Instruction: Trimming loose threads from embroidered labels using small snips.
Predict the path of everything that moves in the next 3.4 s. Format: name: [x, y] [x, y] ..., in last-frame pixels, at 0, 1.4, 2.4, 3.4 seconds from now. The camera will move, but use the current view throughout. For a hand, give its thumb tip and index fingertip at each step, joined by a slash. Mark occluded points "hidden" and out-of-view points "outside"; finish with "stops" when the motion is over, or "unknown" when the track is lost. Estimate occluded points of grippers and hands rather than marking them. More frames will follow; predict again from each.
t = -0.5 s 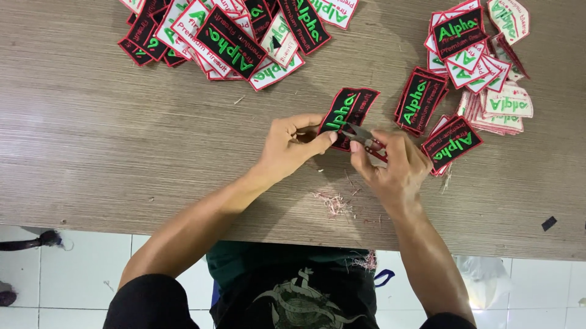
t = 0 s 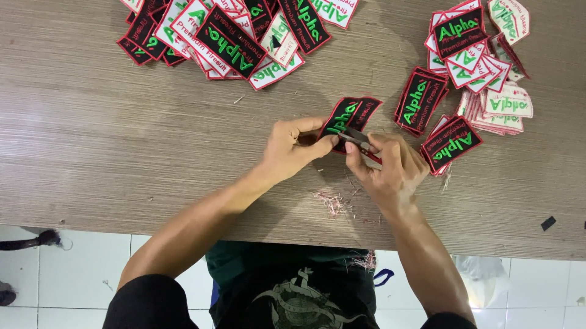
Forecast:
black embroidered Alpha label with red border: [348, 122] [349, 120] [344, 131] [333, 137]
small red-handled thread snips: [363, 144] [376, 144] [375, 147] [367, 149]
left hand: [334, 139]/[336, 121] [333, 138]/[331, 108] [318, 108]/[329, 106] [327, 120]/[334, 118]
right hand: [351, 144]/[370, 138] [353, 147]/[382, 136] [357, 135]/[356, 146] [350, 140]/[350, 150]

